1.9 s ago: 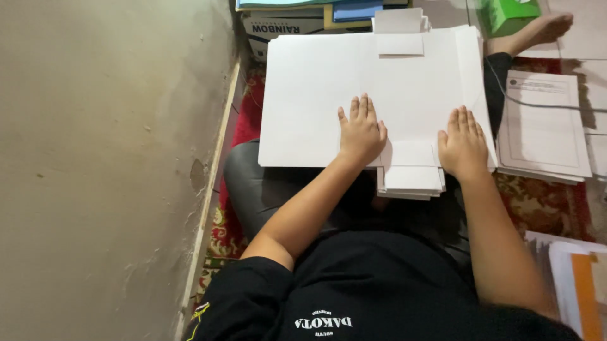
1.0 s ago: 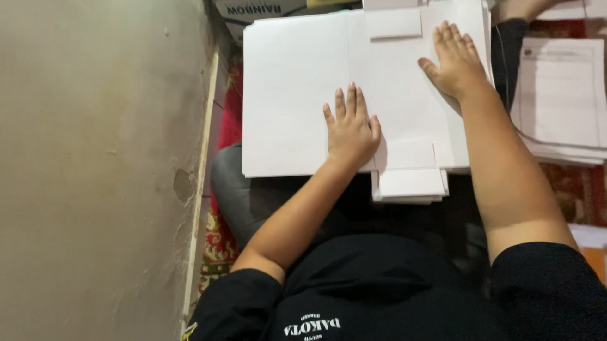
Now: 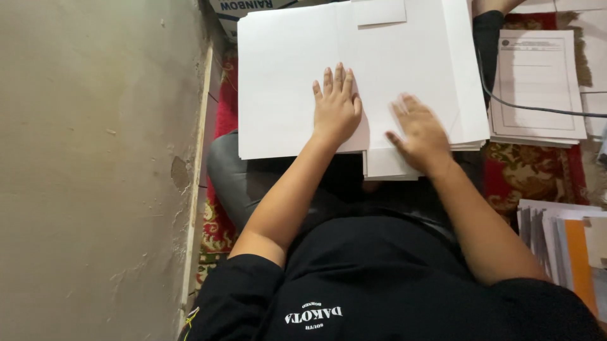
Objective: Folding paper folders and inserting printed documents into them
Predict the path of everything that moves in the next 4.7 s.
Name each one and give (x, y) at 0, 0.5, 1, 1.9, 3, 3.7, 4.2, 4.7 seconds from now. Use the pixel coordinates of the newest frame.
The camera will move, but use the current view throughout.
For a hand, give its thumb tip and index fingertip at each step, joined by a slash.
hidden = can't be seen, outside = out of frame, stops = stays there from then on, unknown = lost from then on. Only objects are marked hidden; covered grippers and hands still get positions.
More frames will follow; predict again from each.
left hand: (356, 98)/(349, 72) (349, 103)/(349, 75) (347, 104)/(347, 77) (386, 36)/(384, 5) (346, 27)/(338, 7) (339, 61)/(335, 37) stops
right hand: (378, 139)/(389, 106) (367, 138)/(379, 104) (361, 137)/(375, 104) (404, 118)/(423, 87) (350, 14)/outside (405, 61)/(427, 34) (405, 55)/(431, 29) (406, 17)/(423, 7)

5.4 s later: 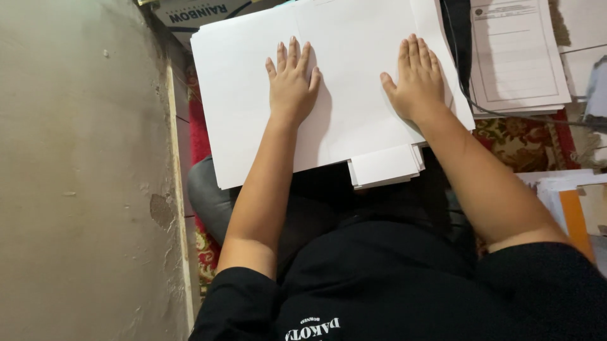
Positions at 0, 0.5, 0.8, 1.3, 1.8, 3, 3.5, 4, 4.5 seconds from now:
left hand: (317, 70)/(308, 43) (318, 73)/(312, 45) (314, 71)/(306, 45) (337, 78)/(328, 49) (316, 28)/(299, 3) (308, 70)/(303, 46) (338, 85)/(326, 58) (321, 30)/(302, 5) (332, 86)/(321, 57)
right hand: (384, 73)/(406, 40) (364, 5)/outside (371, 31)/outside (381, 66)/(403, 34) (382, 64)/(404, 31) (378, 22)/outside (386, 55)/(405, 23) (386, 61)/(405, 26) (349, 108)/(353, 67)

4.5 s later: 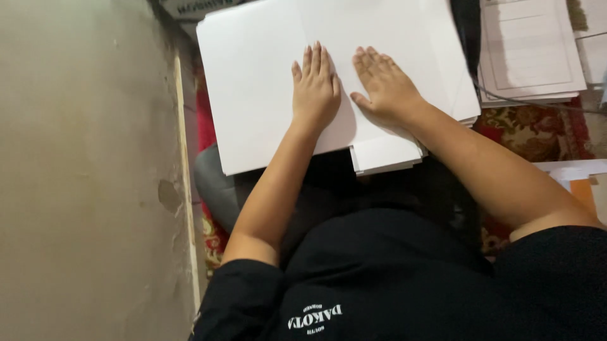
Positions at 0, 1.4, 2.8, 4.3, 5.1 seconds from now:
white paper folder with flaps: (332, 71) (290, 72) stops
white folder with printed cover: (529, 43) (529, 43) (524, 48) outside (389, 45)
left hand: (334, 75)/(324, 47) (430, 85)/(430, 54) (412, 76)/(424, 57) (300, 34)/(308, 41) (316, 76)/(314, 50)
right hand: (350, 96)/(354, 56) (456, 126)/(445, 115) (487, 96)/(497, 88) (463, 148)/(469, 134) (449, 84)/(449, 66)

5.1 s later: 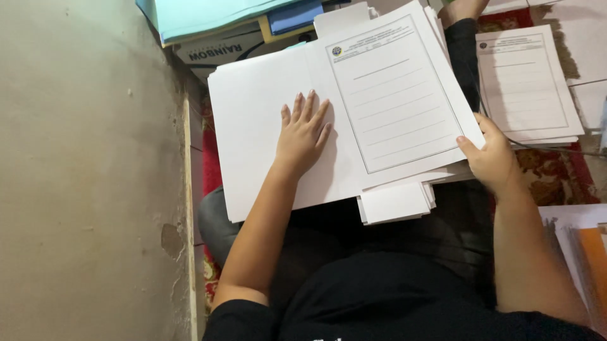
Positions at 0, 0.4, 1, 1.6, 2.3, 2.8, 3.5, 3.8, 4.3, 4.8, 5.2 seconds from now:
white folder with printed cover: (398, 95) (389, 105) (383, 107) (382, 110) (383, 111) (382, 113) (380, 101) (327, 123) (332, 125) (339, 123) (335, 129)
left hand: (329, 126)/(327, 101) (329, 134)/(324, 108) (332, 145)/(329, 117) (332, 146)/(325, 116) (333, 148)/(327, 118) (339, 153)/(328, 120) (333, 147)/(329, 118) (311, 154)/(311, 138) (222, 171)/(227, 162) (233, 172)/(232, 165) (320, 136)/(303, 115)
right hand: (461, 138)/(460, 119) (462, 153)/(458, 122) (453, 138)/(452, 117) (453, 139)/(451, 117) (450, 142)/(450, 117) (445, 140)/(455, 116) (426, 121)/(410, 92) (335, 178)/(326, 149) (322, 193)/(322, 153) (324, 193)/(324, 155) (331, 183)/(324, 153)

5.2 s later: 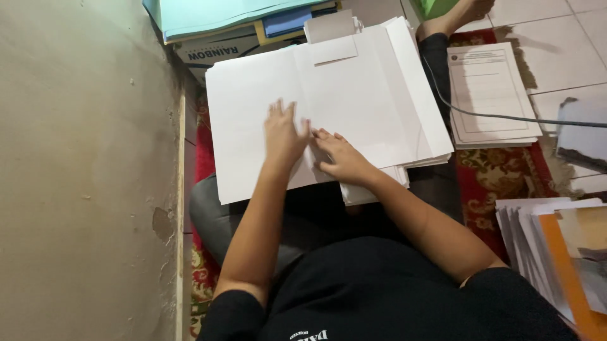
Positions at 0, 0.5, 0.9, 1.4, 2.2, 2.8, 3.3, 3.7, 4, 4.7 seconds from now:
left hand: (305, 123)/(291, 103) (311, 114)/(299, 96) stops
right hand: (315, 165)/(308, 139) (362, 143)/(376, 118) (366, 125)/(387, 92) (375, 121)/(394, 94) (377, 107)/(394, 80) (373, 94)/(393, 69) (363, 61)/(379, 37) (366, 139)/(374, 113) (392, 138)/(384, 152) (337, 159)/(342, 147)

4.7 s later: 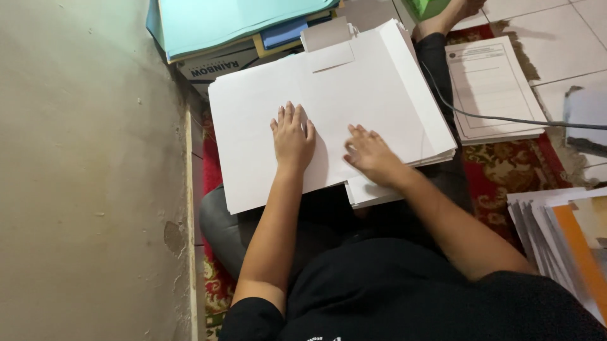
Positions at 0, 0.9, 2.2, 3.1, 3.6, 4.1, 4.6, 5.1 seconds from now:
left hand: (310, 123)/(300, 106) (314, 126)/(305, 108) (304, 127)/(296, 111) (304, 126)/(296, 111) (305, 127)/(296, 112) (305, 128)/(295, 110) (305, 126)/(293, 109) (335, 108)/(331, 88)
right hand: (340, 161)/(344, 150) (337, 151)/(342, 122) (340, 81)/(352, 60) (339, 81)/(346, 69) (333, 82)/(344, 54) (311, 66)/(317, 44) (343, 61)/(358, 37) (364, 81)/(376, 53)

